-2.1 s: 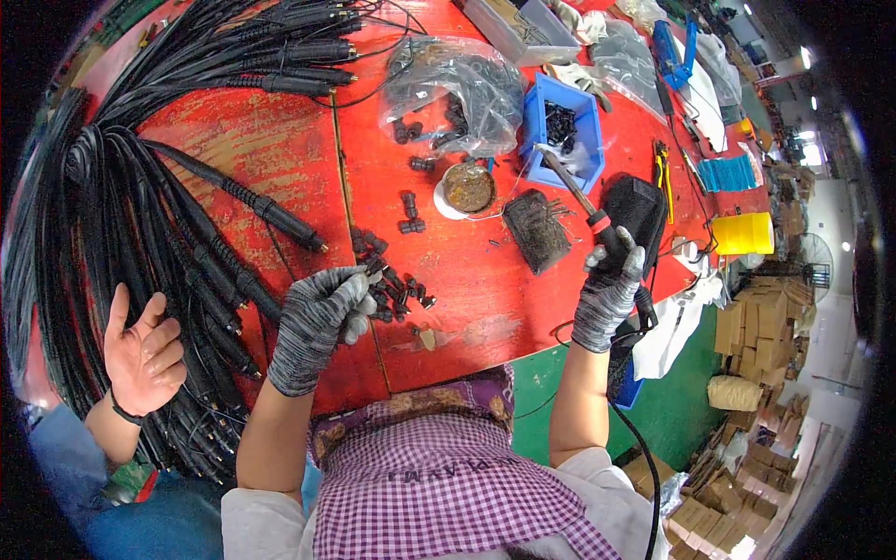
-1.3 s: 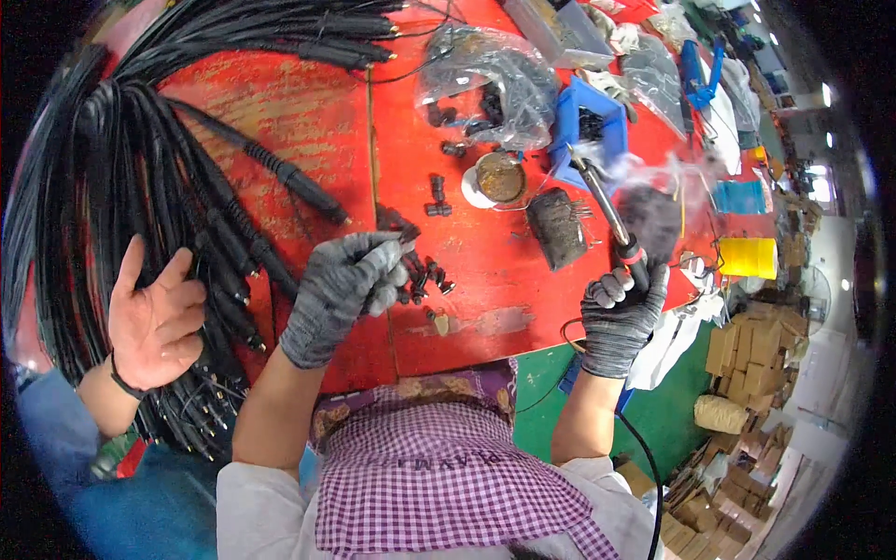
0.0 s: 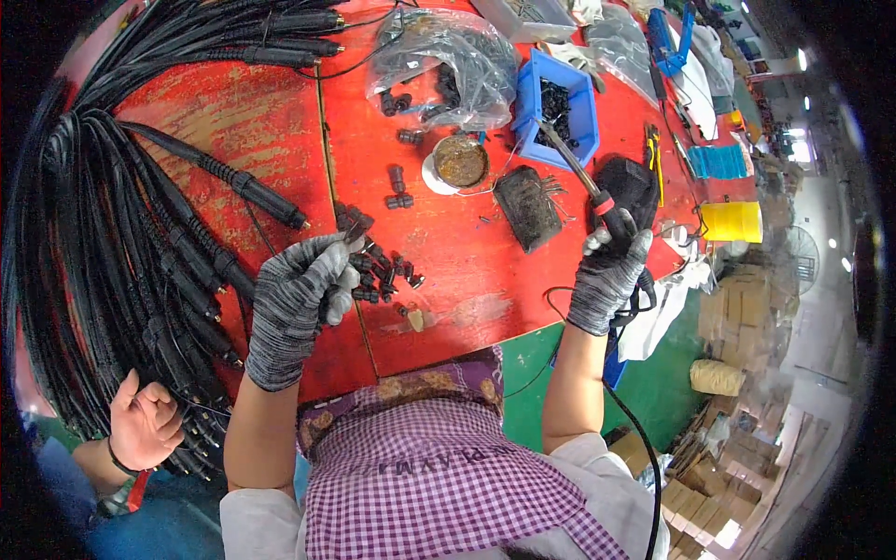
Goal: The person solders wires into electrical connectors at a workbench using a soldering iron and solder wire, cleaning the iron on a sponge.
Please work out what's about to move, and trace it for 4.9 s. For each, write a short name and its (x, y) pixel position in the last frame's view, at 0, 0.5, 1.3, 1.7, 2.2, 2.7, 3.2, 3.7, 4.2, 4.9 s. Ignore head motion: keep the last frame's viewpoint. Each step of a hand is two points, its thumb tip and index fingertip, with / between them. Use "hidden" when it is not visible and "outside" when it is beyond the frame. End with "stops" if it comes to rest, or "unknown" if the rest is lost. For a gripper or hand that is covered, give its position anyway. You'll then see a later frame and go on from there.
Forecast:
soldering iron: (601, 200) (597, 198) (586, 220) (536, 251) (496, 282) (482, 284) (552, 303) (643, 278) (610, 267) (589, 233)
black cable with plug and thin lead: (244, 183) (241, 183) (231, 187) (223, 196) (221, 198) (219, 198) (219, 197) (231, 190) (244, 188) (223, 195)
small black connector: (358, 228) (356, 228) (360, 220) (360, 206) (357, 200) (355, 199) (356, 193) (363, 203) (352, 210) (353, 212)
left hand: (337, 248)/(351, 244) (334, 250)/(349, 247) (340, 240)/(356, 235) (339, 228)/(358, 228) (339, 226)/(361, 224) (338, 223)/(358, 222) (336, 221)/(359, 215) (345, 223)/(364, 221) (331, 233)/(351, 226) (332, 231)/(350, 232)
right hand: (654, 238)/(621, 214) (648, 234)/(619, 212) (640, 244)/(604, 227) (603, 261)/(560, 250) (587, 317)/(542, 285) (566, 325)/(526, 290) (622, 350)/(590, 311) (686, 311)/(668, 290) (655, 295)/(632, 278) (619, 268)/(604, 243)

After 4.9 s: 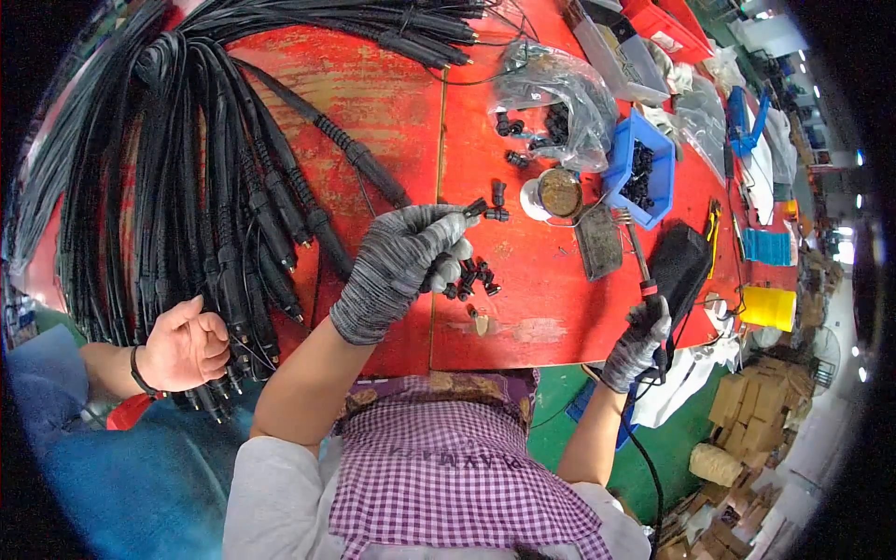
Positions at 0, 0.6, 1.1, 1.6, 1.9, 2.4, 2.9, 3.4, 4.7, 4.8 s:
soldering iron: (648, 286) (631, 280) stops
black cable with plug and thin lead: (358, 154) (362, 153) (359, 154) (342, 154) (332, 156) (322, 161) (320, 161) (331, 161) (350, 154) (350, 157)
small black connector: (476, 209) (468, 210) (481, 222) (465, 224) (444, 217) (428, 207) (420, 197) (411, 187) (477, 213) (477, 216)
left hand: (455, 219)/(467, 225) (447, 220)/(462, 221) (455, 233)/(467, 238) (435, 244)/(451, 243) (412, 254)/(428, 229) (392, 251)/(414, 222) (378, 241)/(400, 219) (377, 223)/(397, 205) (409, 261)/(405, 191) (420, 302)/(406, 213)
right hand: (667, 322)/(658, 298) (653, 317)/(627, 304) (576, 300)/(561, 275) (472, 227)/(461, 218) (459, 204)/(448, 208) (447, 182)/(426, 196) (437, 174)/(417, 189) (430, 162)/(413, 178) (484, 207)/(466, 204) (487, 213)/(470, 207)

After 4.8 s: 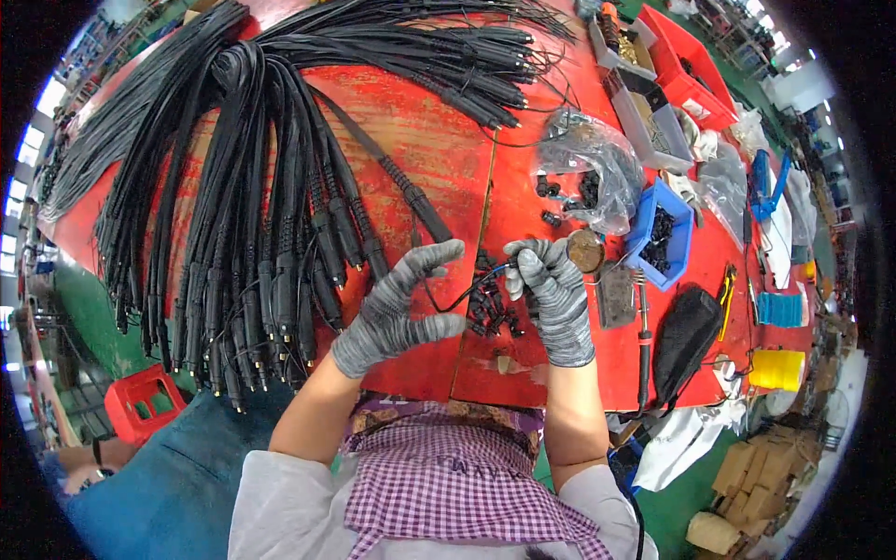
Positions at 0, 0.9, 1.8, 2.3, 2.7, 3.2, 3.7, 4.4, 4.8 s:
black cable with plug and thin lead: (416, 197) (420, 201) (438, 199) stops
small black connector: (514, 262) (548, 307) (561, 326) (562, 331) (553, 336) (548, 334) (539, 335) (535, 339) (531, 341)
left hand: (459, 327)/(457, 251) (406, 226)/(416, 213) (537, 341)/(556, 306) (544, 343)/(560, 312) (533, 348)/(538, 328) (523, 351)/(545, 311) (512, 351)/(528, 318) (513, 362)/(524, 331) (517, 366)/(526, 335)
right hand: (522, 260)/(508, 253) (558, 306)/(548, 297) (566, 340)/(581, 324) (561, 346)/(581, 333) (553, 352)/(568, 335) (547, 345)/(565, 331) (539, 348)/(560, 335) (533, 353)/(556, 338) (530, 356)/(549, 343)

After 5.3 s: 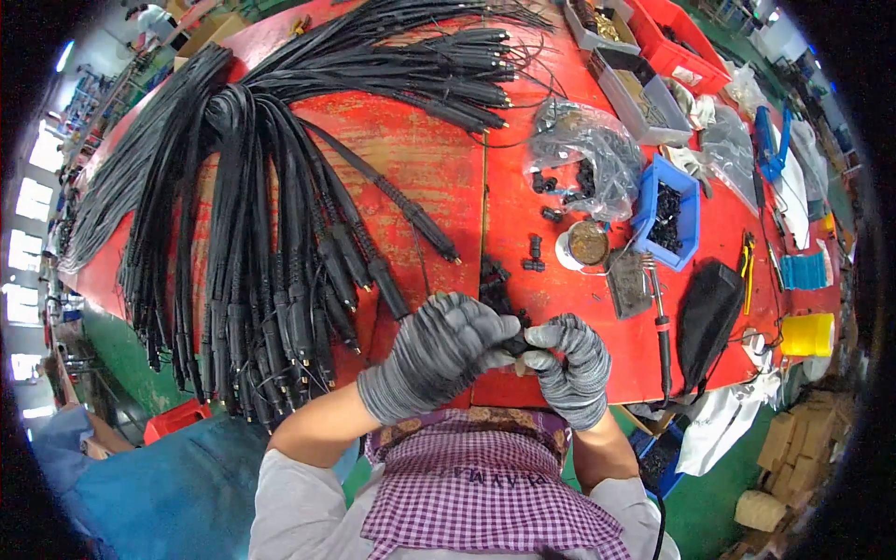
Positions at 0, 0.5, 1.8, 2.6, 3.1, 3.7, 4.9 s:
black cable with plug and thin lead: (412, 211) (415, 212) (410, 214) (401, 220) (396, 221) (398, 226) (403, 221)
small black connector: (518, 343) (518, 338) (504, 343) (502, 350) (498, 363) (501, 363) (501, 349)
left hand: (505, 359)/(510, 324) (498, 358)/(505, 323) (490, 361)/(495, 321) (489, 367)/(484, 338) (486, 374)/(476, 359) (486, 371)/(487, 359) (488, 356)/(480, 344)
right hand: (521, 356)/(535, 340) (513, 367)/(541, 311) (517, 348)/(524, 343) (518, 352)/(524, 356) (513, 355)/(524, 363) (507, 363)/(520, 366) (508, 341)/(517, 346)

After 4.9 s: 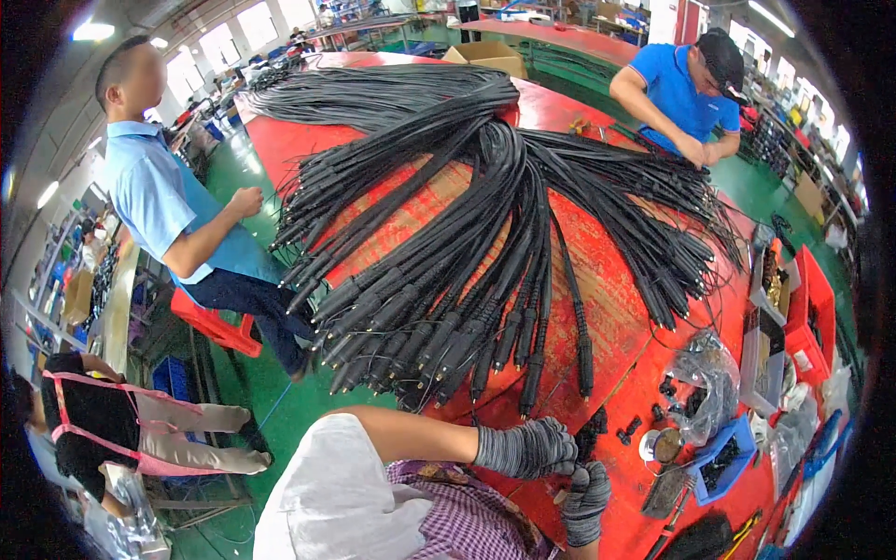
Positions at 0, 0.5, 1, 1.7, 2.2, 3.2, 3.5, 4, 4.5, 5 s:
black cable with plug and thin lead: (585, 346) (588, 342) (609, 352) (580, 338) (584, 329) (538, 360) (538, 356) (522, 359) (541, 357) (541, 357)
small black connector: (571, 473) (588, 470) (640, 431) (589, 384) (601, 362) hidden hidden hidden hidden hidden
left hand: (564, 471)/(563, 460) (544, 465)/(568, 441) (594, 416)/(605, 411) (577, 365)/(583, 363) (584, 352)/(590, 349) (489, 474)/(510, 473) (469, 485)/(489, 487) (495, 388)/(512, 378) (540, 387)/(551, 379) (529, 376)/(531, 368)
right hand: (579, 470)/(578, 479) (599, 476)/(587, 487) (629, 482)/(602, 485) (551, 512)/(555, 519) (557, 510)/(556, 517) (553, 390)/(571, 376) (520, 378)/(546, 365) (492, 391)/(524, 368) (523, 457)/(530, 447) (538, 501)/(543, 498)

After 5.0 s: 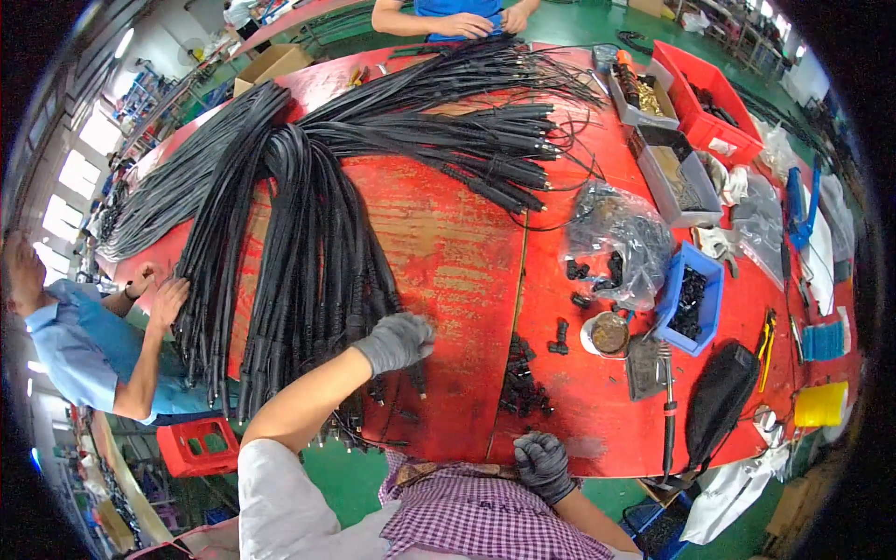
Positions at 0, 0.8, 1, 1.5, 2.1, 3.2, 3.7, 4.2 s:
black cable with plug and thin lead: (483, 188) (475, 200) (416, 235) (409, 335) (412, 256) (390, 292) (382, 291) (381, 281)
left hand: (428, 349)/(426, 340) (464, 198)/(467, 184) (413, 233)/(419, 220) (386, 304)/(403, 269) (471, 314)/(465, 313) (477, 329)/(471, 306) (457, 358)/(464, 344) (459, 373)/(463, 360)
right hand: (517, 452)/(519, 447) (510, 453)/(514, 447) (512, 452)/(514, 447) (517, 448)/(519, 442) (520, 446)/(523, 442) (513, 439)/(515, 434) (485, 374)/(485, 358) (477, 368)/(479, 354)

